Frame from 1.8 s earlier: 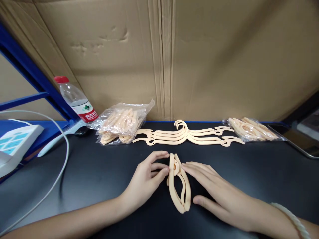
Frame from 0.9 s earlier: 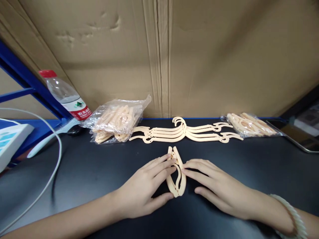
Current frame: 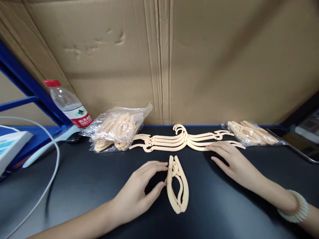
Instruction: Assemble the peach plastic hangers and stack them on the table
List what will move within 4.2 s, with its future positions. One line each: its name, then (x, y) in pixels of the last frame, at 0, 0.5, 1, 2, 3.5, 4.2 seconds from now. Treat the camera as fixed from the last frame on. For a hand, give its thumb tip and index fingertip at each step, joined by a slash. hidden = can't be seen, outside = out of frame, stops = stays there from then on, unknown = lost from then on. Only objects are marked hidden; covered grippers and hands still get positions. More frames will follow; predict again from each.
peach plastic folding hanger: (187, 144) (187, 144) (191, 145) (186, 149) stops
left hand: (162, 182)/(170, 170) (161, 180)/(169, 170) (158, 175)/(162, 168) (158, 182)/(144, 145) (156, 163)/(155, 155) (154, 158)/(154, 152)
right hand: (213, 156)/(205, 148) (212, 155)/(205, 150) (218, 151)/(214, 153) (218, 161)/(212, 160) (231, 152)/(219, 150) (217, 157)/(214, 150)

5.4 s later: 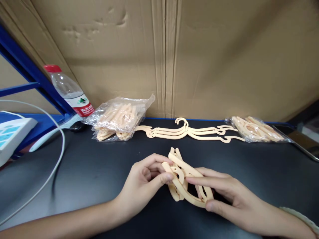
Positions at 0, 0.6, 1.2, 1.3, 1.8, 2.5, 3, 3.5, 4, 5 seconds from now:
peach plastic folding hanger: (174, 185) (174, 185) (179, 166) (178, 165) (175, 159) (173, 154) stops
peach plastic folding hanger: (188, 181) (192, 173) (198, 164) (197, 164) (194, 163) (191, 158) stops
peach plastic folding hanger: (188, 134) (188, 134) (188, 134) (188, 134) (188, 134) (188, 134) (188, 134) (188, 134) (187, 134) (201, 119)
left hand: (175, 174)/(173, 167) (173, 170)/(171, 152) (174, 207)/(194, 188) (174, 206)/(192, 187) (170, 200)/(188, 178) (167, 195)/(185, 171) (167, 192)/(183, 173) (165, 190)/(182, 171) (165, 189)/(179, 171) (150, 149)/(150, 137)
right hand: (204, 205)/(186, 182) (204, 197)/(188, 169) (205, 181)/(196, 163) (204, 185)/(195, 163) (204, 186)/(190, 175) (203, 181)/(188, 168) (205, 179)/(190, 167) (216, 153)/(207, 145) (216, 145)/(209, 137) (227, 137)/(224, 135)

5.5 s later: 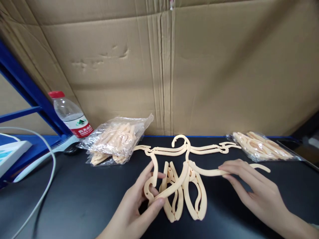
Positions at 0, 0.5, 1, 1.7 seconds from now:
peach plastic folding hanger: (188, 164) (184, 166) (180, 161) (194, 203)
left hand: (161, 195)/(157, 162) (155, 180)/(158, 175) (154, 178)/(157, 172) (160, 180)/(158, 177)
right hand: (228, 175)/(221, 173) (240, 170)/(223, 159) (231, 178)/(219, 167) (229, 170)/(228, 165)

